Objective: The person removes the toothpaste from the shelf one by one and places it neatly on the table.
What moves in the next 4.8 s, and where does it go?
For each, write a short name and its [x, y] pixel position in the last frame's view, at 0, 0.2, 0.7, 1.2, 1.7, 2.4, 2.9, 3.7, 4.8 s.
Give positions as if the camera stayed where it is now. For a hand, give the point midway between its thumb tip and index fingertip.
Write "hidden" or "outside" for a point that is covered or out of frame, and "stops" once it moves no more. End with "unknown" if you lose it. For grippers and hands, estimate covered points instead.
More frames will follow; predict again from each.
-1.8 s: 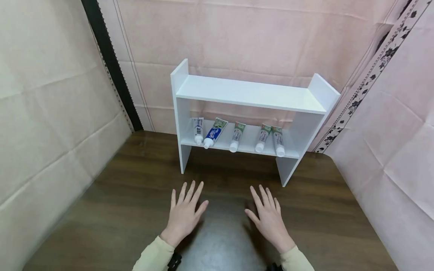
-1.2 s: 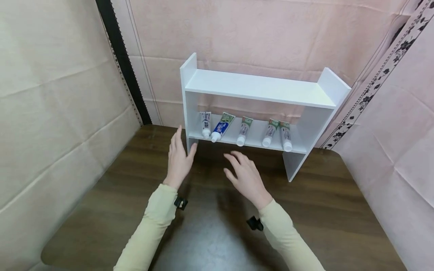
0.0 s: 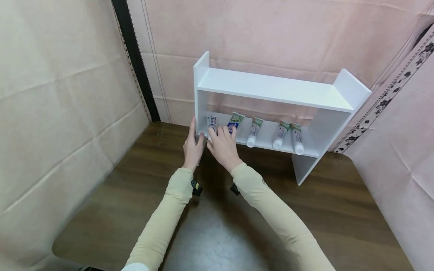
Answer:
white toothpaste tube with blue lettering: [212, 126] [211, 127] [210, 139] [216, 150] [224, 175] [214, 193] stops
blue and green toothpaste tube: [234, 125] [234, 125] [234, 125] [234, 125] [234, 125] [234, 125] [234, 125] [230, 131] [229, 139]
right hand: [207, 136] [205, 137] [207, 151] [219, 160] [227, 180] [210, 209] [217, 179] [222, 140] [225, 147]

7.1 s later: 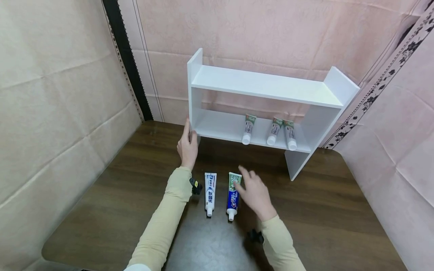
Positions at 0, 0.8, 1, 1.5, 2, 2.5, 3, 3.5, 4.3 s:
slim white toothpaste tube with green end: [248, 129] [247, 133] [248, 133] [252, 143] [258, 158] [260, 171] [261, 191] [256, 195] [256, 197]
right hand: [235, 175] [241, 140] [245, 139] [250, 150] [258, 165] [262, 179] [259, 194] [253, 202] [262, 169]

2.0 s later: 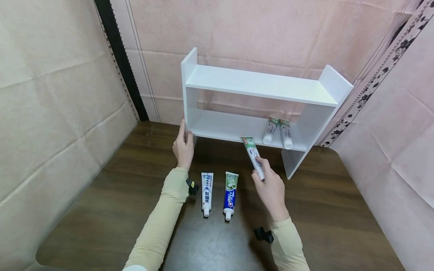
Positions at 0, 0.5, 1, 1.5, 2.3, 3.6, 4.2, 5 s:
slim white toothpaste tube with green end: [254, 157] [256, 170] [257, 191] [253, 195] stops
slim white toothpaste tube with green end: [270, 130] [270, 130] [270, 130] [270, 130] [270, 130] [267, 140] [275, 156] [277, 192]
right hand: [254, 165] [259, 178] [256, 194] [250, 202] [258, 168] [266, 147] [275, 163] [277, 196]

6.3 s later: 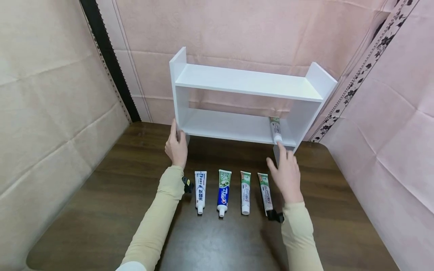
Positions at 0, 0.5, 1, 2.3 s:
slim white toothpaste tube with green end: [276, 130] [274, 130] [276, 136] [292, 162]
right hand: [271, 151] [268, 137] [276, 141] [295, 169]

